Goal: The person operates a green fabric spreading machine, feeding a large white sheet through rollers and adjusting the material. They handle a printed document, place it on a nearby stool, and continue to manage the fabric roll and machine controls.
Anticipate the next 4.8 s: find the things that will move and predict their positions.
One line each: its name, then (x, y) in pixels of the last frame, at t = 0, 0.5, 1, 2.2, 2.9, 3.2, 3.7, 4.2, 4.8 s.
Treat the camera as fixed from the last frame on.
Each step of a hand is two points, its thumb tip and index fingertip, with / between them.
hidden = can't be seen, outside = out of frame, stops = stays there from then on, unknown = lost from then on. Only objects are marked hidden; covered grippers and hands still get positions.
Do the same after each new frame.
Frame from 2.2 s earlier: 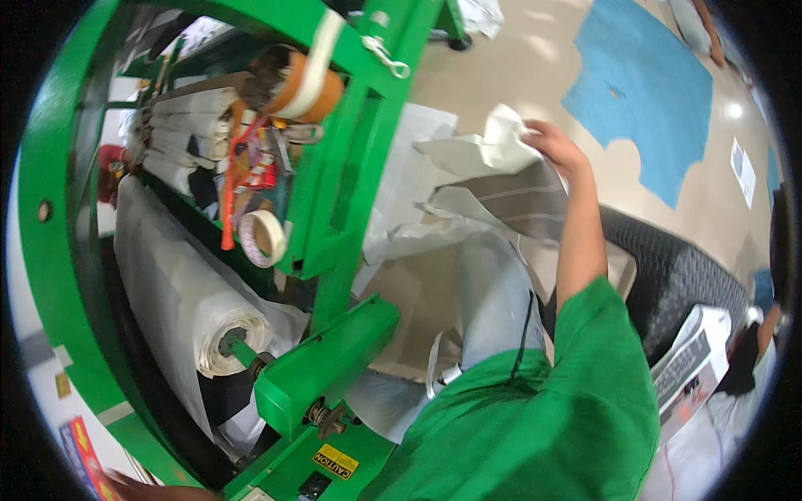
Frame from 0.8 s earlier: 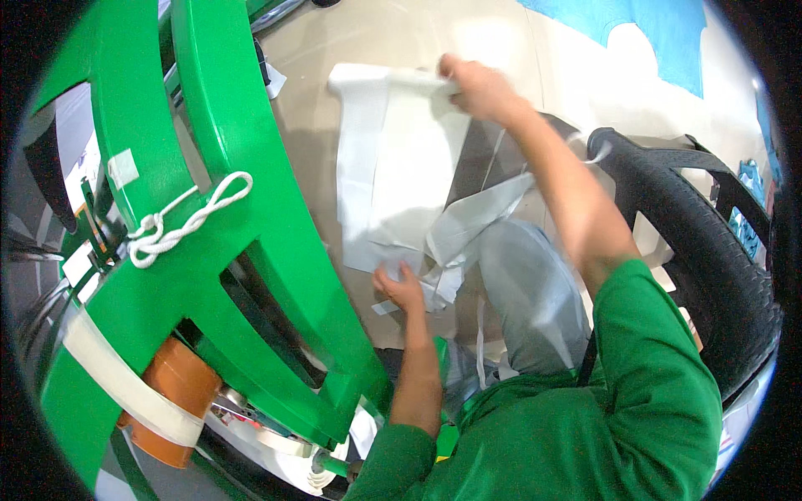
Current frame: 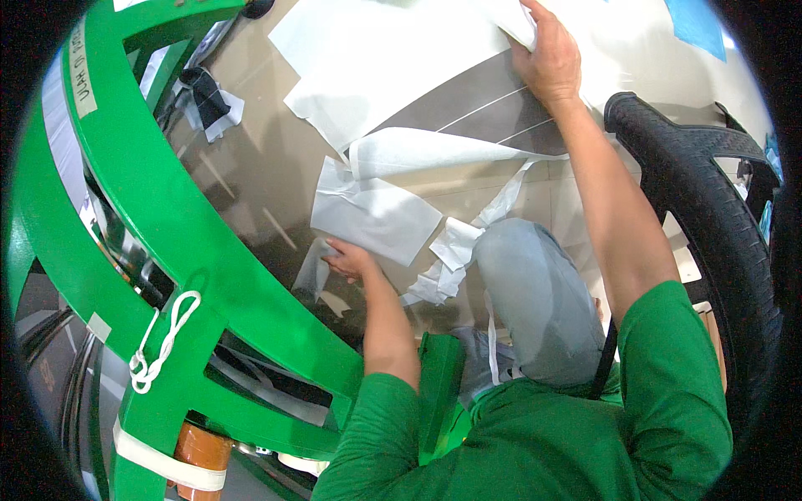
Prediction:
bunch of white and grey paper scraps: (420, 81) (417, 79) (460, 41) (457, 118) (413, 171) (438, 151) (487, 58) (463, 67) (430, 156)
left hand: (329, 241)/(324, 260) (381, 230)/(360, 242) (428, 245)/(390, 251) (504, 213)/(507, 192) (521, 209)/(507, 173) (541, 227)/(506, 192) (431, 206)/(420, 220) (387, 227)/(396, 217) (498, 215)/(500, 219)
right hand: (528, 38)/outside (515, 29)/outside (542, 29)/(580, 4) (529, 166)/(542, 119) (516, 168)/(504, 139) (540, 130)/(542, 109) (571, 130)/(585, 108) (575, 113)/(578, 104) (518, 185)/(508, 158)

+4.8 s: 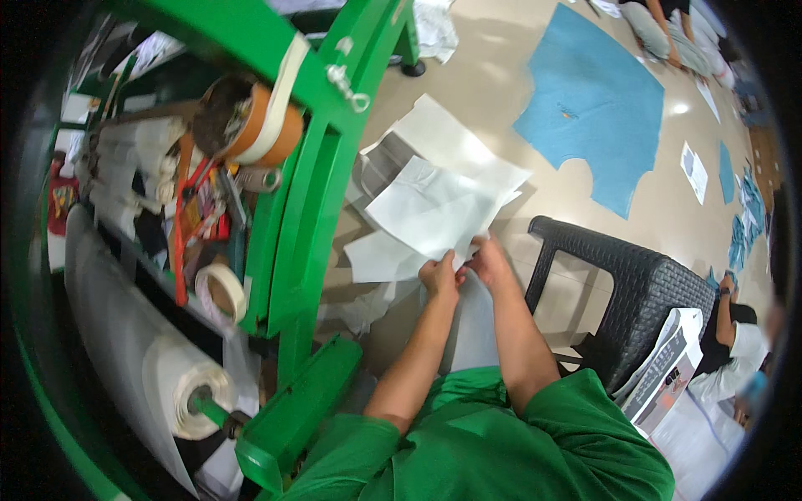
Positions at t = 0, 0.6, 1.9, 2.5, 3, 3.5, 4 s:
bunch of white and grey paper scraps: (432, 198) (482, 156) (408, 193) (450, 171) (452, 168) (396, 212) (370, 243)
left hand: (452, 249)/(450, 257) (389, 308)/(363, 290) (384, 199)/(354, 232) (365, 283)/(357, 308) (389, 255)/(382, 262) (439, 213)/(392, 233) (454, 286)/(415, 263)
right hand: (471, 236)/(468, 226) (506, 201)/(517, 195) (426, 256)/(417, 232) (490, 200)/(496, 195) (480, 203)/(483, 195) (443, 217)/(439, 198) (481, 280)/(487, 223)

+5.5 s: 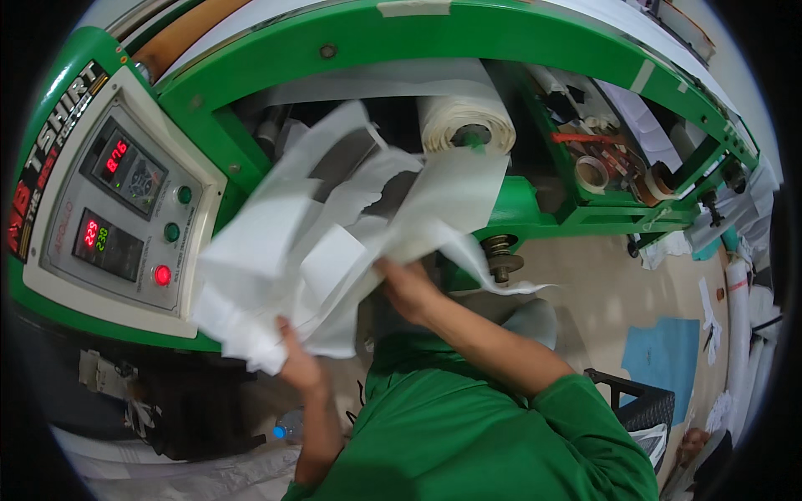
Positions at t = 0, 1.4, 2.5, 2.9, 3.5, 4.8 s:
bunch of white and grey paper scraps: (338, 238) (392, 155) (396, 165) (401, 126) (410, 130) hidden
left hand: (279, 319)/(260, 313) (367, 141)/(359, 148) (393, 142)/(382, 143) (380, 68)/(391, 75) (393, 84)/(404, 86) (391, 55)/(399, 58)
right hand: (367, 260)/(372, 242) (439, 179)/(447, 200) (448, 171)/(447, 195) (447, 168)/(431, 163) (457, 156)/(440, 126) (456, 307)/(453, 295)

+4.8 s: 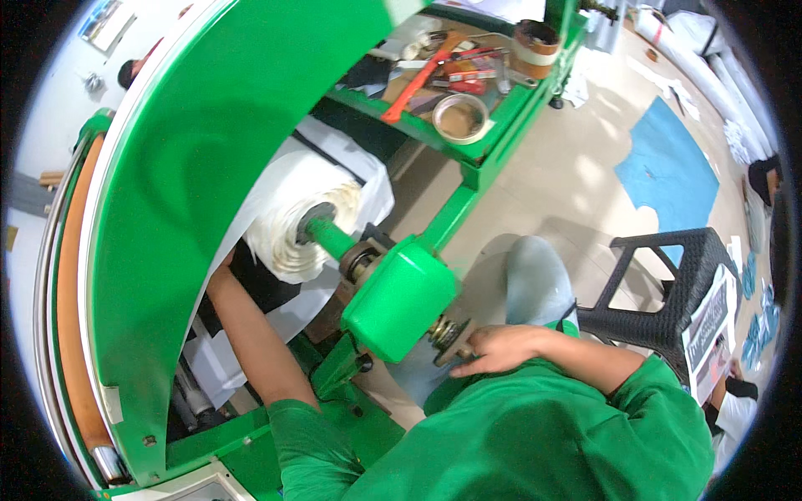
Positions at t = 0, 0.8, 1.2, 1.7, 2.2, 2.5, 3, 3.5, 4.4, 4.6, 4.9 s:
clipped printed order sheets: (710, 332) (710, 332) (716, 348) (710, 336) (703, 332) (695, 328) (698, 330) (708, 336) (707, 324) stops
black pen: hidden hidden hidden hidden hidden hidden hidden (705, 274) (713, 386) (692, 395) hidden
black pen cap: hidden hidden hidden hidden hidden hidden hidden (715, 245) (712, 358) (680, 376) (686, 349)
left hand: (194, 203)/(205, 191) (234, 183)/(239, 176) (222, 181)/(228, 174) (214, 221)/(208, 217) (683, 297)/(683, 259) (702, 287)/(696, 252) (700, 296)/(704, 280) (704, 288)/(705, 276) (683, 345)/(702, 319) (669, 380)/(679, 368) (676, 364)/(672, 356)
right hand: (454, 373)/(445, 348) (663, 367)/(662, 339) (731, 378)/(732, 373) (732, 307)/(746, 286) (697, 303)/(706, 268) (692, 337)/(708, 314) (691, 345)/(703, 322) (704, 329)/(718, 307) (709, 373)/(713, 367) (683, 389)/(687, 385) (730, 412)/(731, 412)

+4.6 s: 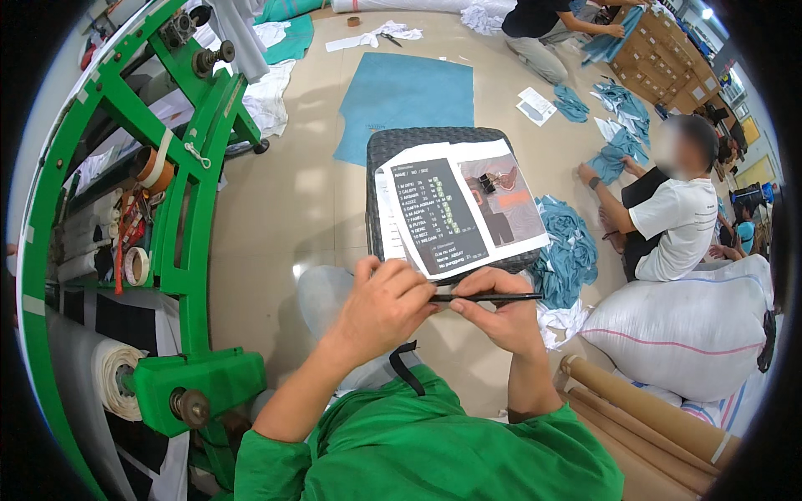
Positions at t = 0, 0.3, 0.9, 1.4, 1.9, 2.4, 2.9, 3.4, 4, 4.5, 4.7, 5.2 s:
black pen: (489, 297) (622, 268) (494, 209) (497, 213) (512, 201) (445, 177) (451, 182) (454, 178) (467, 163) (456, 178) stops
black pen cap: (439, 298) (426, 266) (403, 212) (403, 202) (402, 200) (394, 197) (398, 198) stops
left hand: (432, 310)/(426, 292) (409, 297)/(398, 293) (422, 252)/(406, 202) (422, 247)/(403, 186) (423, 249)/(401, 186) (413, 230)/(402, 185) stops
right hand: (456, 306)/(462, 297) (583, 260)/(587, 258) (457, 205)/(462, 197) (464, 207)/(468, 201) (474, 195)/(478, 187) (411, 192)/(414, 189) (411, 197)/(417, 193) (411, 195)/(417, 190) (421, 179)/(429, 173) (413, 194)/(420, 192) stops

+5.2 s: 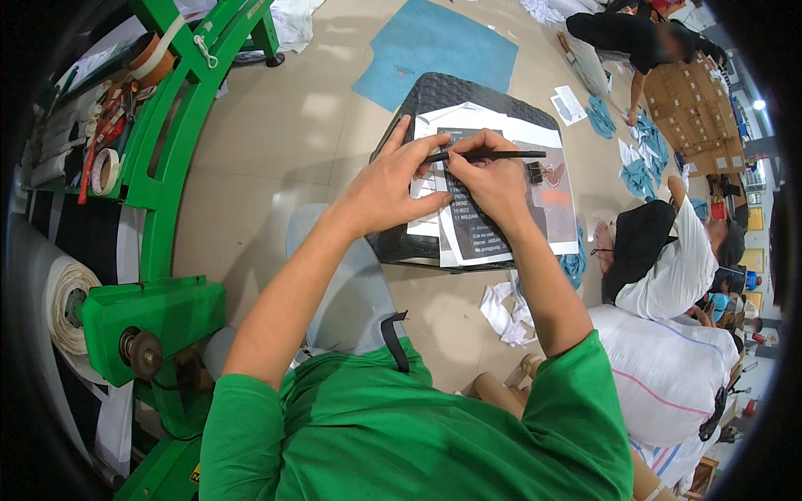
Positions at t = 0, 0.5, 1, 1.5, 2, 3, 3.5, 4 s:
black pen: (504, 155) (509, 156) hidden hidden hidden hidden hidden outside
black pen cap: (436, 158) (436, 157) (436, 154) (320, 201) (138, 336) hidden hidden hidden
left hand: (445, 201)/(448, 141) (447, 200)/(449, 141) (444, 199)/(447, 140) (348, 213)/(325, 167) (179, 412)/(174, 377) unknown
right hand: (452, 156)/(458, 155) (455, 152)/(462, 152) (719, 248)/(737, 229) unknown

